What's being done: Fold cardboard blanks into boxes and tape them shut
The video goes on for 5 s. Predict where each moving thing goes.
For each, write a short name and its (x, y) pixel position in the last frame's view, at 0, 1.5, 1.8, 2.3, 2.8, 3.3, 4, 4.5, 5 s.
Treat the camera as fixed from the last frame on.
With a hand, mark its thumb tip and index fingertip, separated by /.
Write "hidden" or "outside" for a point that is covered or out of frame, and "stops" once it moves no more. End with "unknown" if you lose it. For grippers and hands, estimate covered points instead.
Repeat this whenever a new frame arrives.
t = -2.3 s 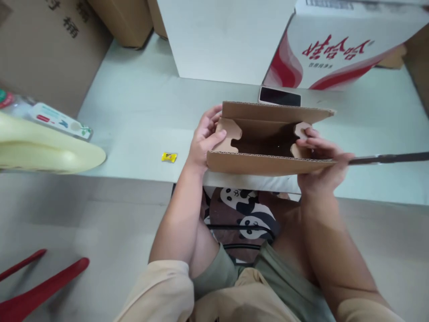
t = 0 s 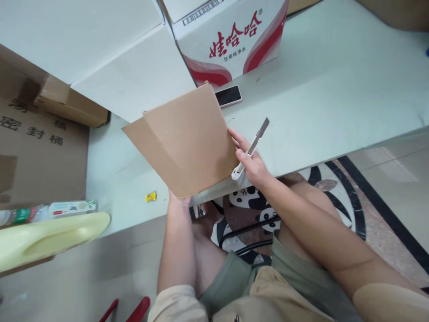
white utility knife: (250, 150) (257, 154) (246, 161) (268, 133) (252, 194) (242, 197) (240, 197) (246, 202) (257, 196)
brown cardboard box: (186, 141) (204, 143) (197, 146) (192, 152) (181, 159) (183, 160) (187, 158) (185, 158) (183, 160)
left hand: (170, 159)/(184, 153) (188, 167)/(173, 152) (204, 192)/(206, 165) (212, 188)/(210, 166) (213, 192)/(209, 166) stops
right hand: (235, 151)/(225, 130) (236, 164)/(224, 158) (227, 173)/(215, 165) (272, 136)/(271, 127) (226, 178)/(228, 180) (218, 184)/(220, 178) (221, 183)/(215, 176) (227, 184)/(218, 181) (231, 184)/(219, 176)

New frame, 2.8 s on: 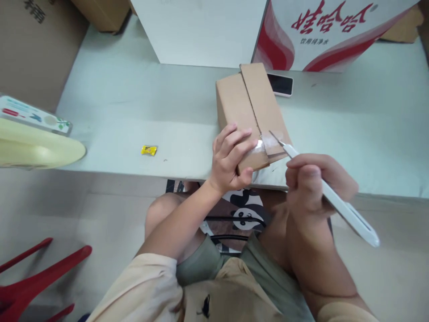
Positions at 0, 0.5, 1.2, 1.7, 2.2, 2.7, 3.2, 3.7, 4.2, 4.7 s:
white utility knife: (328, 192) (300, 191) (286, 189) (301, 198) (301, 196) (308, 191) (326, 212) (312, 176) (304, 154) (288, 153)
brown cardboard box: (251, 116) (252, 118) (255, 117) (254, 117) (254, 117) (254, 116) (257, 117) (254, 116) (254, 119) (241, 107)
left hand: (252, 172)/(257, 143) (253, 176)/(258, 143) (253, 175)/(259, 145) (254, 178)/(257, 144) (255, 175)/(259, 145) (255, 178)/(257, 144) (256, 165)/(249, 142) (252, 161)/(245, 144) (246, 177)/(248, 145) (187, 128)/(198, 117)
right hand: (304, 163)/(281, 168) (272, 166)/(273, 161) (264, 167)/(262, 157) (277, 170)/(268, 163) (270, 172)/(260, 159) (278, 165)/(268, 156) (285, 177)/(275, 164) unknown

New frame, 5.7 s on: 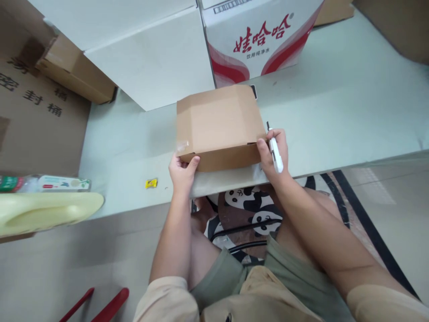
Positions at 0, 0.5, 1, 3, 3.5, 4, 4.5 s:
white utility knife: (275, 150) (293, 152) (279, 144) (244, 145) (241, 150) (178, 134) (62, 114)
brown cardboard box: (220, 127) (215, 148) (192, 144) outside hidden hidden hidden
brown cardboard box: (77, 70) (77, 70) (77, 70) (77, 70) (77, 70) (77, 70) (75, 118)
left hand: (198, 156)/(187, 149) (175, 150)/(177, 149) (151, 151)/(164, 150) (164, 142)/(172, 144) (159, 143)/(167, 147) (130, 160)/(137, 162) (123, 162)/(127, 164)
right hand: (256, 141)/(266, 140) (271, 149)/(279, 141) (265, 141)/(274, 131) (368, 36)/(364, 50) (249, 154)/(247, 148) (197, 145)/(200, 136) (73, 121)/(87, 123)

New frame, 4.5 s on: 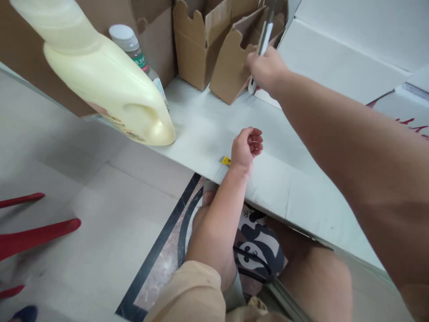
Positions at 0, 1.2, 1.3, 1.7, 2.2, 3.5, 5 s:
white utility knife: (262, 49) outside outside outside outside outside outside
brown cardboard box: (238, 55) (353, 182) (350, 179) (348, 179) (344, 183) (383, 148) (375, 181)
left hand: (251, 127)/(259, 133) (332, 163)/(323, 161) (328, 158)/(322, 161) (321, 156)/(311, 161) (321, 159)/(309, 138) (309, 152)/(301, 157) (345, 187)/(356, 178)
right hand: (251, 60)/(248, 69) (392, 199)/(381, 195) (383, 198)/(378, 194) (378, 199)/(360, 194) (384, 206)/(367, 198) (422, 234)/(392, 194) outside

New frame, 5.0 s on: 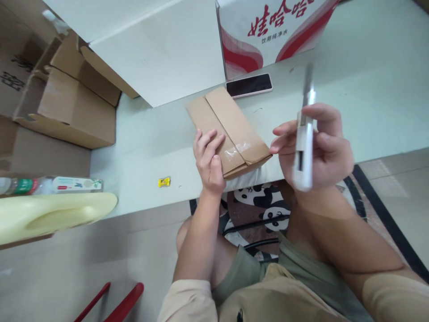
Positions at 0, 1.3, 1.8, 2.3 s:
white utility knife: (306, 139) (266, 199) (306, 221) (276, 145)
brown cardboard box: (228, 132) (229, 131) (226, 132) (207, 135)
left hand: (214, 156)/(225, 136) (215, 156)/(226, 136) (212, 158)/(220, 137) (169, 152)/(184, 148)
right hand: (314, 124)/(299, 114) (238, 176)/(245, 183) (247, 199)/(263, 204) (259, 140)/(263, 136)

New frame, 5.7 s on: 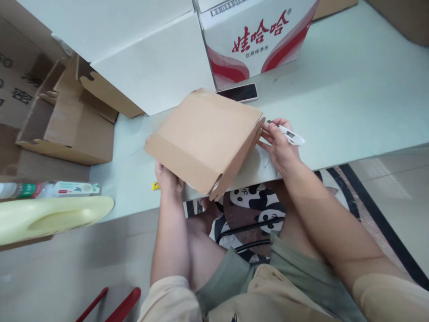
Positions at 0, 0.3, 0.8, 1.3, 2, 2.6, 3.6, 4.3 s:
white utility knife: (287, 134) (288, 134) (296, 133) (260, 143) (243, 142) (224, 140) (172, 140) (66, 147)
brown cardboard box: (206, 143) (227, 145) (220, 146) (189, 124) (227, 136) outside hidden hidden
brown cardboard box: (67, 125) (67, 125) (67, 125) (67, 125) (67, 125) (67, 125) (67, 125) (85, 135)
right hand: (267, 124)/(273, 125) (266, 128)/(282, 124) (272, 129)/(286, 127) (256, 152)/(252, 138) (274, 140)/(272, 137) (392, 16)/(403, 21) (185, 147)/(185, 140) (89, 141)/(91, 141)

